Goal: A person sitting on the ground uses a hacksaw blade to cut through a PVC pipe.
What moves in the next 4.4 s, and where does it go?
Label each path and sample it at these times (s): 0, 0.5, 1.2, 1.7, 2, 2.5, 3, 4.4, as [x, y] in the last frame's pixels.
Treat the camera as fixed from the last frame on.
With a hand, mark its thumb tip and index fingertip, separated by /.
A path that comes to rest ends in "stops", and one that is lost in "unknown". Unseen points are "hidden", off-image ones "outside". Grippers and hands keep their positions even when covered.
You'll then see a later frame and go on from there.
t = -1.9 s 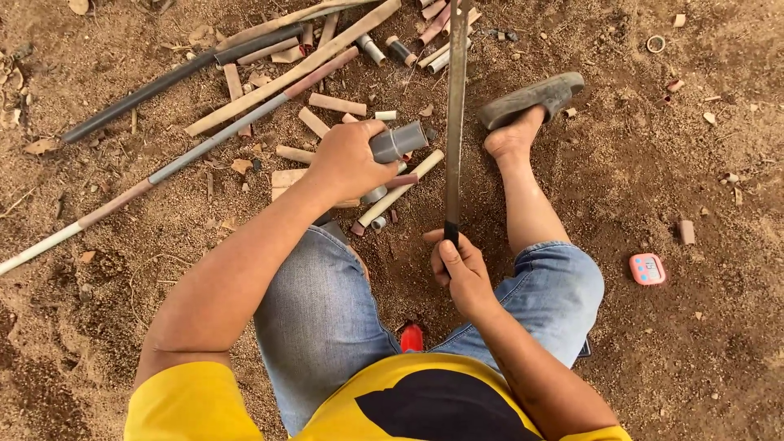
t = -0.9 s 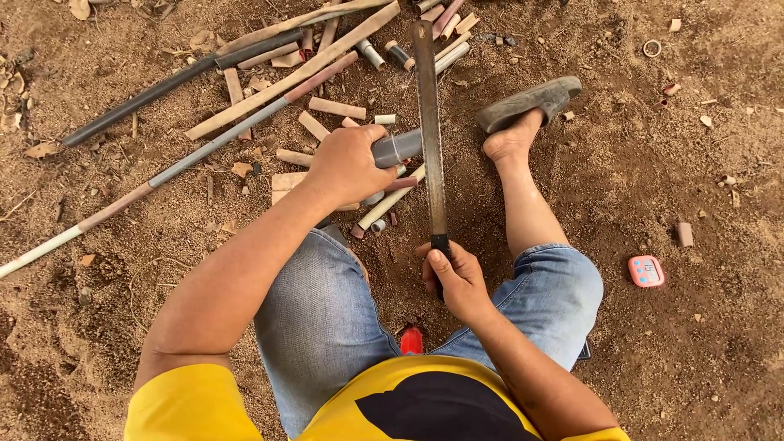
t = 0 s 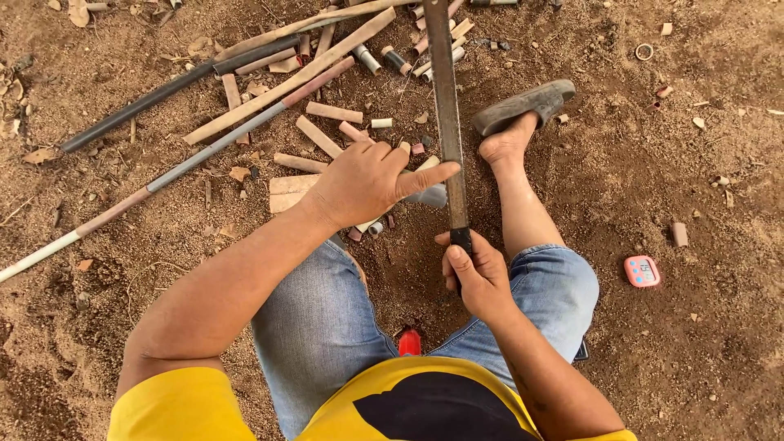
hacksaw blade with black handle: [450, 137] [455, 138] [459, 167] [456, 175] [454, 181] [452, 189] [488, 135] [437, 165]
short gray PVC pipe with fitting: [419, 192] [419, 186] [415, 180] [412, 172] [409, 167] [403, 156] [402, 159] [410, 176]
left hand: [429, 190]/[456, 160] [406, 167]/[450, 152] [402, 167]/[443, 143] [412, 175]/[422, 132] [415, 179]/[419, 127] [401, 162]/[406, 117] [398, 168]/[410, 99] [410, 167]/[443, 138]
right hand: [454, 245]/[438, 243] [460, 254]/[446, 252] [466, 272]/[452, 271] [465, 281]/[452, 281] [465, 287]/[450, 290] [467, 294]/[454, 297] [493, 253]/[477, 239] [462, 279]/[443, 275]

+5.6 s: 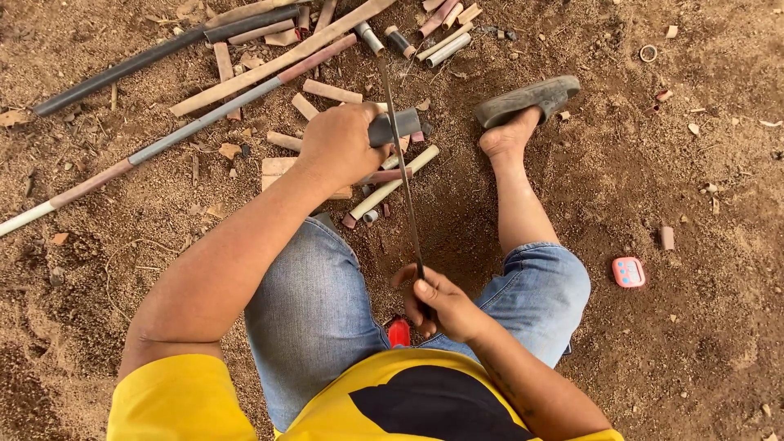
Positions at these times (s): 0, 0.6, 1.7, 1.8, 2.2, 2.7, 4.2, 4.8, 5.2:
hacksaw blade with black handle: [405, 190] [405, 198] [402, 185] [395, 182] [392, 177] [384, 187] [407, 177] [397, 184] [396, 181]
short gray PVC pipe with fitting: [390, 127] [390, 140] [386, 125] [380, 122] [375, 121] [365, 131] [390, 134] [382, 139] [375, 131]
left hand: [379, 148]/[374, 130] [376, 151]/[376, 134] [367, 146]/[370, 128] [367, 145]/[363, 124] [364, 143]/[360, 124] [359, 154]/[350, 135] [382, 161]/[376, 150] [378, 166]/[368, 153] [369, 159]/[369, 142]
right hand: [421, 280]/[395, 282] [422, 277]/[396, 287] [414, 250]/[391, 258] [411, 258]/[390, 268] [409, 256]/[390, 267] [402, 261]/[385, 268] [442, 255]/[408, 244] [429, 262]/[417, 230] [429, 259]/[418, 227]

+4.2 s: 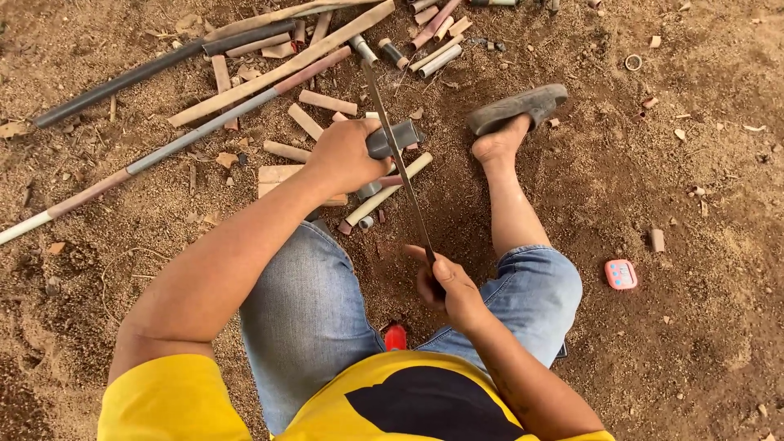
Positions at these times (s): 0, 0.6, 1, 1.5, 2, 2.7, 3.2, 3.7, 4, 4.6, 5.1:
hacksaw blade with black handle: [405, 181] [396, 189] [395, 186] [396, 187] [392, 171] [392, 166] [392, 181] [392, 176] [379, 166] [376, 173] [372, 163]
short gray PVC pipe with fitting: [388, 140] [380, 145] [374, 137] [377, 141] [379, 138] [380, 139] [375, 134] [373, 131] [368, 141] [356, 129] [354, 127]
left hand: [381, 166]/[375, 155] [377, 171]/[367, 158] [368, 164]/[368, 148] [371, 167]/[366, 156] [378, 165]/[371, 151] [374, 162]/[369, 151] [370, 162]/[362, 150] [373, 156]/[362, 145] [365, 165]/[359, 152] [350, 154]/[344, 146] [353, 150]/[342, 145]
right hand: [441, 258]/[407, 248] [428, 265]/[416, 234] [428, 263]/[416, 231] [428, 263]/[417, 233] [423, 255]/[415, 224] [423, 251]/[411, 222] [423, 259]/[411, 230] [429, 261]/[417, 232] [415, 247]/[402, 219] [420, 258]/[407, 229] [414, 252]/[398, 224]

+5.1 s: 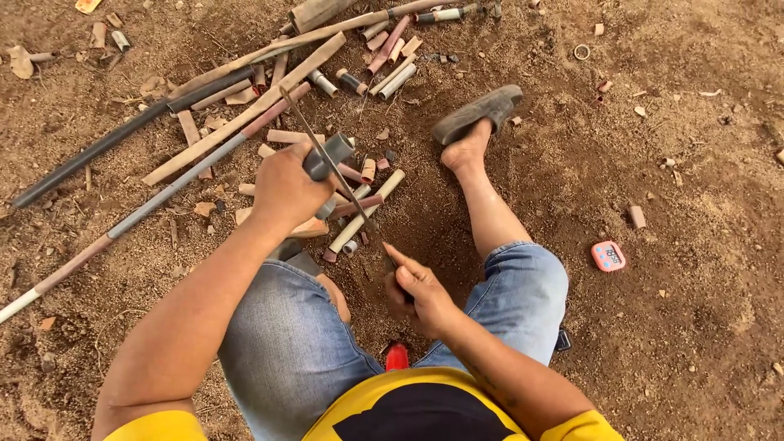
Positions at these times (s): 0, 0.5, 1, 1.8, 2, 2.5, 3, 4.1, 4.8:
hacksaw blade with black handle: [347, 189] [352, 177] [350, 171] [362, 204] [363, 199] [367, 205] [368, 212] [385, 187] [372, 190]
short gray PVC pipe with fitting: [325, 158] [349, 178] [354, 180] [350, 178] [353, 177] [350, 163] [351, 174] [379, 181] [362, 175]
left hand: [327, 180]/[317, 177] [347, 187]/[344, 185] [348, 194]/[345, 185] [344, 197]/[339, 182] [345, 193]/[339, 179] [338, 185]/[336, 171] [337, 198]/[334, 178] [359, 201]/[362, 184] [347, 189]/[347, 175]
right hand: [400, 268]/[382, 242] [402, 253]/[383, 230] [397, 252]/[377, 237] [392, 272]/[370, 281] [393, 269]/[370, 281] [401, 276]/[380, 291] [400, 281]/[379, 297] [410, 257]/[386, 275] [405, 260]/[382, 279]

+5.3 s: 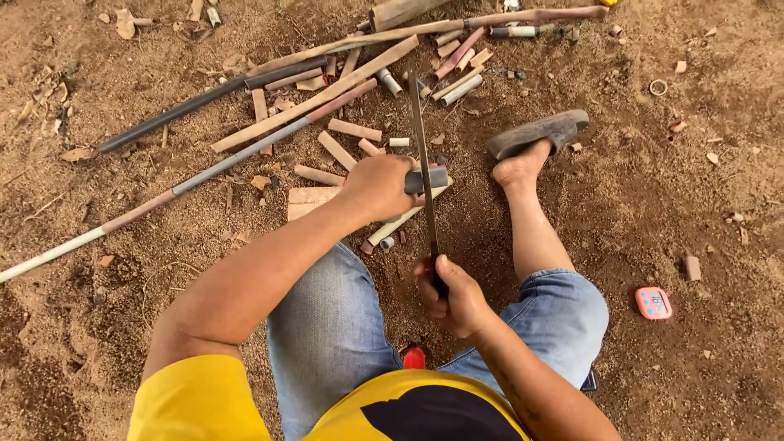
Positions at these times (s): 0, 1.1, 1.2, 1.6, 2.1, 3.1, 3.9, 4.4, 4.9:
hacksaw blade with black handle: [426, 186] [416, 199] [422, 189] [422, 183] [412, 190] [393, 178] [391, 179] [410, 189] [431, 190]
short gray PVC pipe with fitting: [421, 180] [407, 173] [416, 183] [416, 184] [407, 177] [371, 153] [374, 157] [403, 172] [426, 190]
left hand: [402, 196]/[406, 181] [391, 186]/[393, 170] [396, 197]/[402, 181] [395, 197]/[399, 185] [397, 197]/[393, 182] [367, 170]/[359, 162] [369, 178]/[361, 163] [392, 193]/[388, 177] [408, 206]/[410, 194]
right hand: [444, 256]/[415, 270] [438, 272]/[410, 288] [443, 257]/[414, 273] [443, 256]/[413, 271] [432, 265]/[405, 277] [427, 264]/[398, 284] [425, 263]/[400, 284] [436, 276]/[411, 293] [453, 265]/[425, 281]

